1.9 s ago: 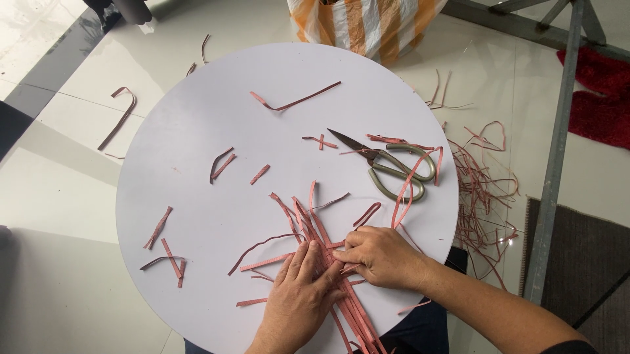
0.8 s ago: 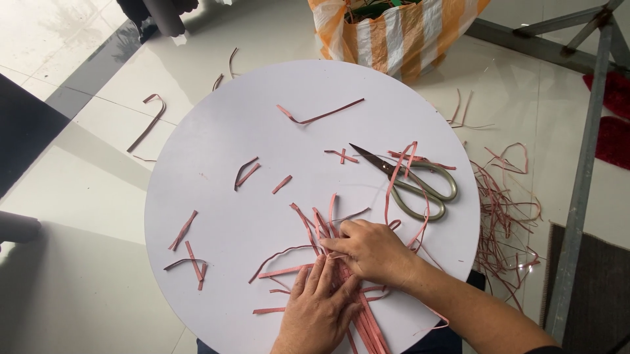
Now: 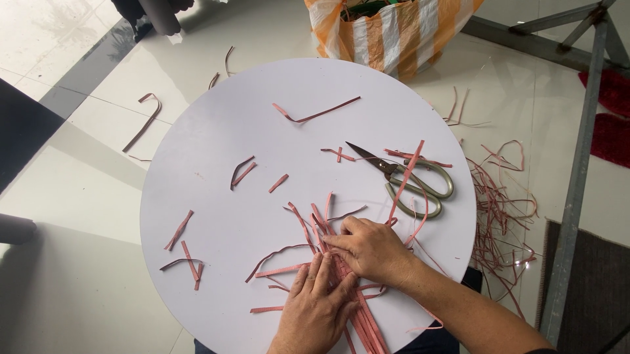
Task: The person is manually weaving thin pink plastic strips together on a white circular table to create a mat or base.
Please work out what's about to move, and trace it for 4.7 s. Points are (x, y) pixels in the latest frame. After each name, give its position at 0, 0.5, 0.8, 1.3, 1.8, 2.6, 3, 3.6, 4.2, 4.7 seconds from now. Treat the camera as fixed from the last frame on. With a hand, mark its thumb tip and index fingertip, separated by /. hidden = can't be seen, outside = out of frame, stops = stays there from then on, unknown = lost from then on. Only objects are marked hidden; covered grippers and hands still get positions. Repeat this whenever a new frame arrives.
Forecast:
left hand: (356, 303)/(355, 273) (356, 303)/(354, 270) (357, 304)/(352, 266) (357, 298)/(350, 264) (357, 299)/(349, 266) (357, 299)/(349, 266) (358, 300)/(350, 267) (358, 300)/(350, 265) (358, 300)/(348, 265) (309, 223)/(311, 217)
right hand: (332, 250)/(326, 240) (333, 251)/(326, 240) (335, 252)/(326, 240) (322, 234)/(330, 223) (348, 233)/(343, 232) (353, 238)/(349, 237) (346, 238)/(344, 241) (350, 243)/(346, 244) (336, 245)/(343, 246) (338, 241)/(340, 245)

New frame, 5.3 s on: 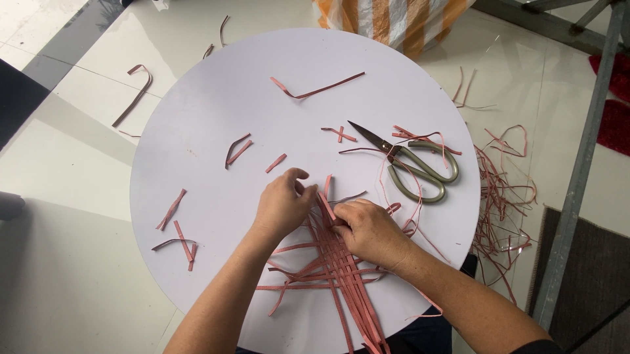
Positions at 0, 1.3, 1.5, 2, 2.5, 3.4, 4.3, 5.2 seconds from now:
left hand: (313, 187)/(305, 181) (323, 192)/(316, 197) (320, 197)/(316, 198) (324, 216)/(321, 202) (324, 226)/(323, 226) (314, 246)/(323, 225) (316, 242)/(319, 221) (316, 241)/(317, 219)

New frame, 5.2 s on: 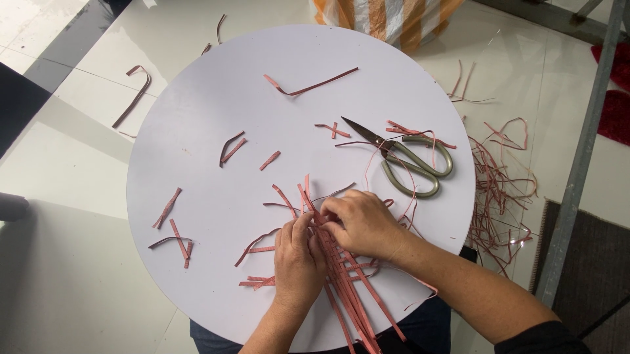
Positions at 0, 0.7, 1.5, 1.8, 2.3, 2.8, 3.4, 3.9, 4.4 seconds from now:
left hand: (311, 236)/(311, 214) (309, 236)/(311, 215) (295, 214)/(291, 217) (301, 209)/(296, 210) (310, 218)/(304, 221) (311, 237)/(304, 237) (301, 245)/(300, 237) (332, 276)/(306, 246) (338, 274)/(318, 254)

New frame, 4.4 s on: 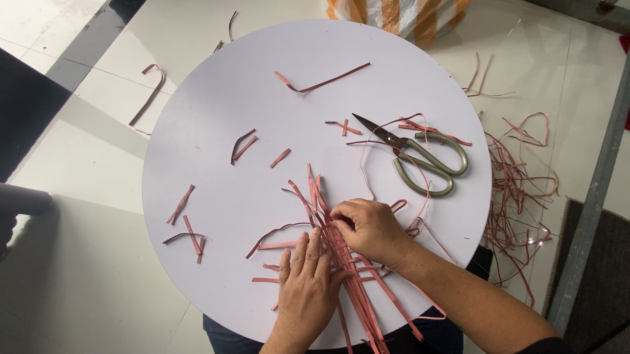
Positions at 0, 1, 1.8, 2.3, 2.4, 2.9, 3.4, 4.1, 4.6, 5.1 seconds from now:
left hand: (349, 271)/(329, 250) (347, 269)/(330, 252) (350, 270)/(329, 247) (304, 246)/(300, 250) (284, 241)/(287, 241) (303, 193)/(303, 178) (313, 202)/(315, 180) (304, 216)/(305, 206) (296, 211)/(293, 202) (307, 210)/(300, 216)
right hand: (336, 220)/(334, 219) (360, 211)/(367, 213) (340, 231)/(331, 230) (336, 233)/(322, 230) (338, 232)/(324, 231) (328, 234)/(327, 234) (328, 234)/(322, 229) (327, 230)/(331, 228) (334, 226)/(329, 225) (335, 227)/(329, 226)

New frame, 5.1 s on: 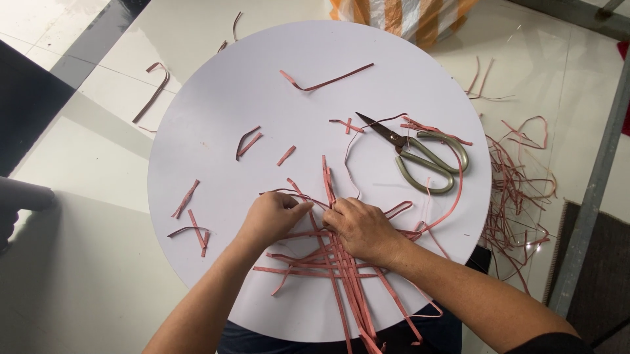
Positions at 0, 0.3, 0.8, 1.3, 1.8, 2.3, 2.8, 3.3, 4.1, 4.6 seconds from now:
left hand: (309, 206)/(301, 212) (325, 212)/(315, 217) (306, 225)/(304, 226) (303, 230)/(303, 233) (303, 236)/(304, 238) (313, 222)/(309, 227) (316, 212)/(312, 219) (308, 206)/(303, 202) (322, 286)/(320, 240) (330, 281)/(316, 243)
right hand: (336, 223)/(330, 222) (335, 220)/(330, 221) (335, 222)/(330, 220) (332, 223)/(332, 220) (332, 223)/(334, 222) (331, 225)/(331, 223) (347, 278)/(342, 216) (342, 271)/(333, 213) (348, 281)/(338, 219) (355, 284)/(338, 221)

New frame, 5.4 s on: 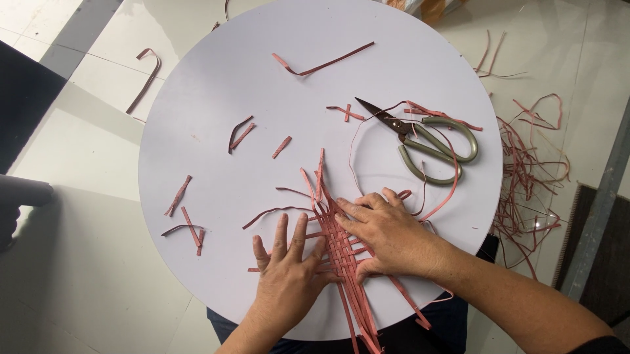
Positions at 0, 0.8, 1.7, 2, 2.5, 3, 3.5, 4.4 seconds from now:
left hand: (339, 276)/(322, 242) (355, 274)/(330, 241) (357, 279)/(335, 244) stops
right hand: (355, 284)/(338, 216) (355, 277)/(336, 219) (358, 206)/(353, 209) (351, 204)/(349, 211) (352, 208)/(353, 213) (358, 208)/(360, 218) (351, 211)/(350, 210) (352, 209)/(349, 217)

